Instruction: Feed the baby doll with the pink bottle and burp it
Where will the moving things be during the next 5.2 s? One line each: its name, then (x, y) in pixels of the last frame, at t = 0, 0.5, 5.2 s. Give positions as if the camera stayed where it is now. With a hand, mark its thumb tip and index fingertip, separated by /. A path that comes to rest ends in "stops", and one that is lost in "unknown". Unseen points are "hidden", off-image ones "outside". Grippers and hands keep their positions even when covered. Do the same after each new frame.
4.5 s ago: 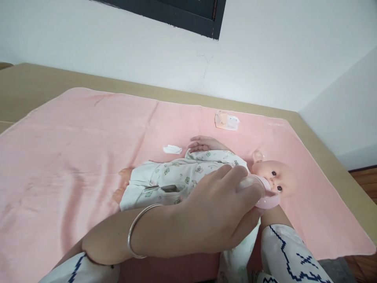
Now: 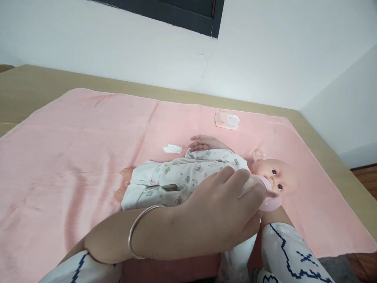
right hand: (212, 164)/(206, 164) (224, 183)/(213, 170) unknown

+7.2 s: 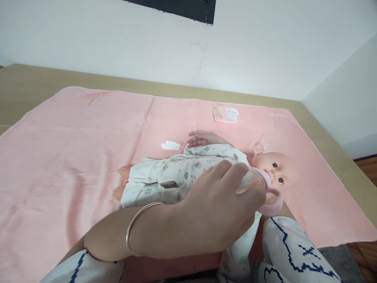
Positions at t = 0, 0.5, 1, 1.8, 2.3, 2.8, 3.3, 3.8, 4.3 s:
left hand: (243, 198)/(251, 198) (244, 198)/(252, 195) (244, 199)/(252, 194) (249, 203)/(255, 197) (248, 198)/(256, 198) (248, 196)/(254, 201) (243, 192)/(253, 195) (247, 196)/(259, 197) (247, 199)/(258, 198)
right hand: (197, 134)/(190, 136) (194, 133)/(189, 135) (197, 134)/(190, 135) (206, 136)/(195, 139) (198, 134)/(190, 136) (208, 136)/(197, 138) (202, 133)/(191, 143) (207, 137)/(196, 147) (194, 134)/(189, 136)

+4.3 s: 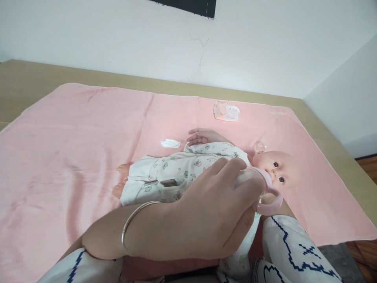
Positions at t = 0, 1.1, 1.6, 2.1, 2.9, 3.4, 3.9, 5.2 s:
pink baby bottle: (256, 183) (245, 173) (248, 173) (257, 183) (259, 185) stops
baby doll in printed pajamas: (201, 165) hidden hidden (194, 163) (197, 165) stops
left hand: (248, 199)/(259, 198) (218, 177)/(249, 164) (236, 174)/(254, 176) (252, 191)/(254, 190) (254, 195)/(255, 195) (258, 196)/(259, 194) (259, 195)/(262, 192) (255, 197)/(258, 194)

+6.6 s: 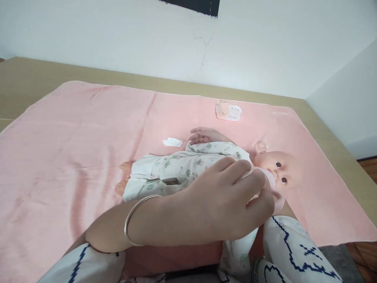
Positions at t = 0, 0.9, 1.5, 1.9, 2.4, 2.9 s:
left hand: (259, 198)/(263, 192) (263, 202)/(261, 197) stops

